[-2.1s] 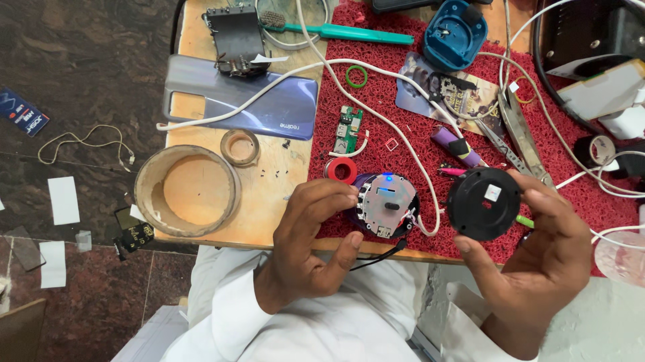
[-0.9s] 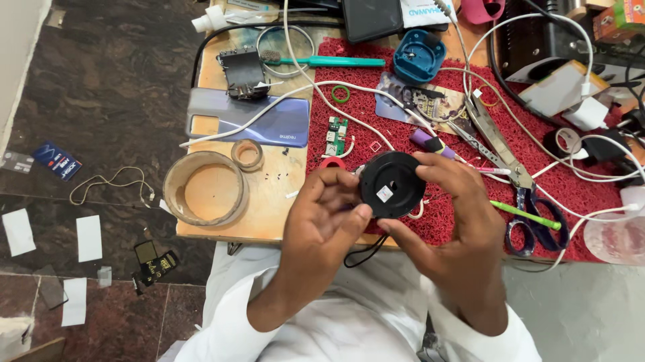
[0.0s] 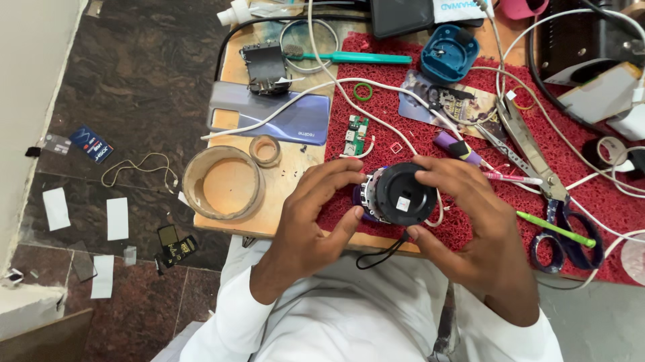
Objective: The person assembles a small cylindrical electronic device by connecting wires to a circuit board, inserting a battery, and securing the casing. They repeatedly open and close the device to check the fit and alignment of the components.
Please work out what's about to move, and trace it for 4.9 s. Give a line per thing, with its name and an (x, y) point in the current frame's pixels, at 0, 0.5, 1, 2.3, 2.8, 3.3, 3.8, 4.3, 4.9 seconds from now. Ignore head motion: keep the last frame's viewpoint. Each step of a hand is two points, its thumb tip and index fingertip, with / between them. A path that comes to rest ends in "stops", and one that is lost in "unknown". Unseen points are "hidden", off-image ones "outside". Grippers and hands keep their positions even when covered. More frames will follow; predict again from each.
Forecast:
round black speaker cover: (405, 193) (395, 194) (399, 190) (462, 204) (401, 202) (398, 197) (398, 197) (402, 191) (397, 184)
blue cylindrical speaker body: (371, 197) (363, 195) (369, 190) (395, 197) (389, 174) (386, 172) (382, 174) (374, 194) (382, 205)
left hand: (358, 213)/(360, 176) (359, 210)/(362, 177) (371, 218)/(369, 175) (366, 227)/(357, 198) (373, 224)/(364, 190) (374, 227)/(368, 191) (370, 215)/(369, 187) (368, 217)/(384, 184) (367, 222)/(390, 184)
right hand: (410, 231)/(417, 175) (405, 230)/(399, 186) (409, 228)/(401, 186) (454, 232)/(513, 171) (395, 238)/(434, 166) (397, 232)/(417, 176) (396, 233)/(412, 178) (395, 231)/(409, 186) (381, 214)/(402, 167)

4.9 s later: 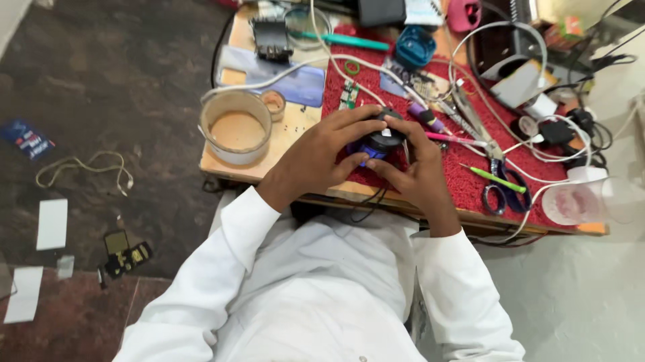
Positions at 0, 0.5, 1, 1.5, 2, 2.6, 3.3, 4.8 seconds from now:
round black speaker cover: (385, 131) (385, 132) (380, 127) (379, 129) (376, 130) (371, 131) (373, 136) (378, 124)
white power cable: (358, 85) (358, 85) (373, 100) (369, 97) (368, 94) stops
left hand: (362, 163)/(384, 122) (371, 176)/(385, 120) (384, 180)/(379, 119) (384, 179)/(387, 118) (382, 180)/(380, 117) (381, 181)/(375, 116) (378, 183)/(376, 121) (379, 158)/(380, 114)
right hand: (369, 164)/(387, 121) (375, 162)/(383, 121) (400, 142)/(411, 128) (398, 142)/(404, 133) (391, 142)/(402, 128) (388, 148)/(398, 140) (387, 159)/(399, 147) (388, 146)/(392, 136)

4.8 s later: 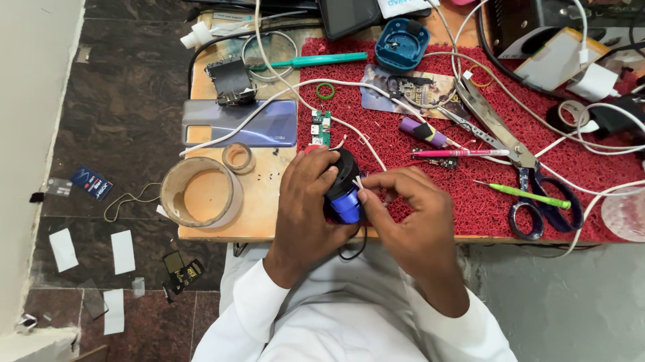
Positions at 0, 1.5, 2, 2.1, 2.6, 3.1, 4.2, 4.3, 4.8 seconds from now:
round black speaker cover: (343, 172) (336, 170) (337, 170) (338, 170) (340, 170) (341, 170) (346, 187) stops
left hand: (357, 204)/(334, 168) (356, 214)/(328, 163) (361, 213)/(331, 160) (360, 213)/(332, 160) (351, 212)/(331, 163) (350, 209)/(332, 161) (355, 202)/(348, 166) stops
right hand: (361, 195)/(364, 182) (356, 180)/(360, 173) (357, 186)/(359, 176) (357, 184)/(360, 176) (357, 182)/(357, 180) (358, 184)/(357, 177) (359, 201)/(362, 189) (359, 199)/(364, 187) (362, 197)/(366, 188)

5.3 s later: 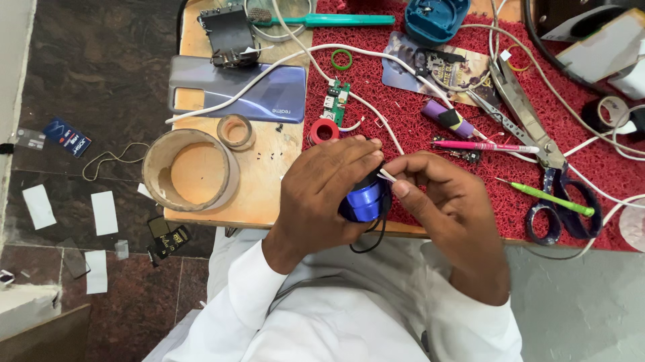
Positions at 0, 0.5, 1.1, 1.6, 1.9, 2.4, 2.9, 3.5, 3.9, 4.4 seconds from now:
round black speaker cover: (368, 177) (365, 176) (366, 178) (364, 179) (365, 185) (366, 179) (346, 169) (359, 178) (354, 176) (368, 181)
blue cylindrical speaker body: (364, 201) (364, 201) (362, 203) (360, 206) (357, 209) (363, 208) (357, 202) (370, 210) (365, 209) (380, 219)
white power cable: (360, 101) (365, 105) (362, 114) (366, 110) (360, 110) (366, 116) (366, 113) (366, 113) (366, 113) (379, 110)
left hand: (370, 193)/(376, 153) (373, 201)/(371, 152) (378, 198)/(371, 154) (374, 196)/(372, 156) (376, 196)/(372, 159) (370, 211)/(370, 162) (374, 220)/(352, 152) (386, 226)/(363, 161) (385, 224)/(359, 159) (400, 254)/(373, 165)
right hand: (397, 188)/(388, 174) (391, 189)/(389, 178) (386, 202)/(397, 181) (380, 185)/(386, 176) (382, 183)/(388, 181) (407, 209)/(418, 191) (350, 251)/(364, 248) (327, 323)/(344, 320) (347, 356)/(330, 343) (320, 348)/(286, 316)

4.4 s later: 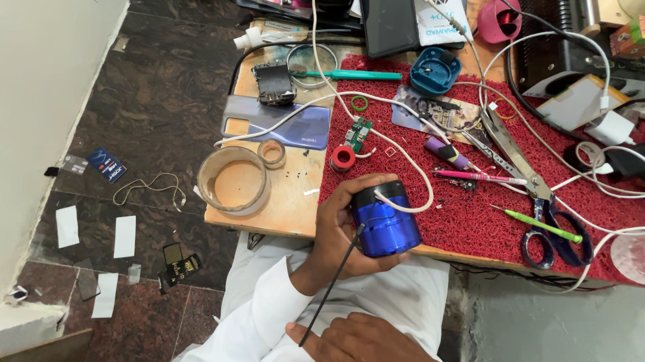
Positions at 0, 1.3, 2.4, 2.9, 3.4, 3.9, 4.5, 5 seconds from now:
round black speaker cover: (378, 195) (386, 218) (360, 173) (373, 179) (393, 194) (389, 195) (391, 197) (389, 191)
blue cylindrical speaker body: (387, 227) (387, 246) (377, 210) (388, 210) (402, 207) (397, 207) (389, 214) (394, 209)
white power cable: (388, 140) (394, 138) (384, 130) (390, 123) (398, 130) (395, 130) stops
left hand: (403, 259)/(382, 182) (401, 250)/(389, 209) (375, 209)/(385, 174) (375, 229)/(396, 182) (387, 224)/(397, 168) (382, 224)/(394, 169) (382, 225)/(396, 177) (383, 211)/(390, 167)
right hand: (327, 359)/(297, 323) (410, 247)/(419, 222) (392, 222)/(393, 200) (390, 228)/(399, 197) (409, 213)/(405, 200) (416, 215)/(414, 202) (400, 205)/(416, 185) (400, 224)/(420, 188)

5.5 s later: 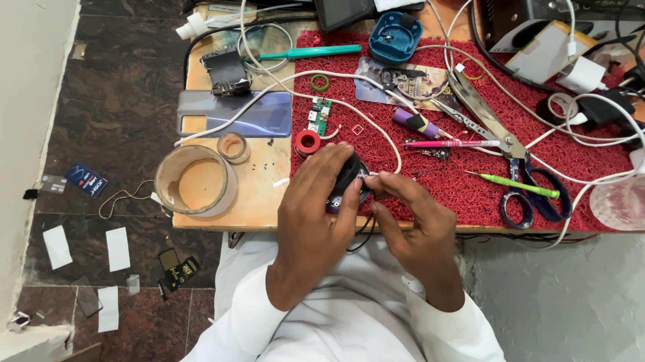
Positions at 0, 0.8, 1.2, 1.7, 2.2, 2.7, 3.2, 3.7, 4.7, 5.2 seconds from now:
round black speaker cover: (346, 174) (341, 166) (341, 163) (341, 163) (341, 164) (342, 163) (338, 162) stops
blue cylindrical speaker body: (348, 195) (348, 188) (346, 189) (347, 189) (348, 188) (349, 188) (342, 188) (332, 193) (341, 189) (342, 190)
left hand: (354, 184)/(346, 147) (353, 183)/(342, 142) (358, 187)/(341, 144) (357, 186)/(341, 142) (354, 184)/(341, 144) (353, 185)/(341, 143) (348, 195)/(335, 144) (341, 193)/(331, 143) (337, 190)/(332, 146) (330, 190)/(339, 147)
right hand: (373, 204)/(381, 171) (388, 200)/(386, 191) (383, 193)/(384, 184) (383, 192)/(385, 181) (381, 189)/(384, 179) (382, 192)/(378, 179) (375, 197)/(363, 183) (357, 194)/(342, 176) (382, 194)/(374, 181) (377, 203)/(378, 195)

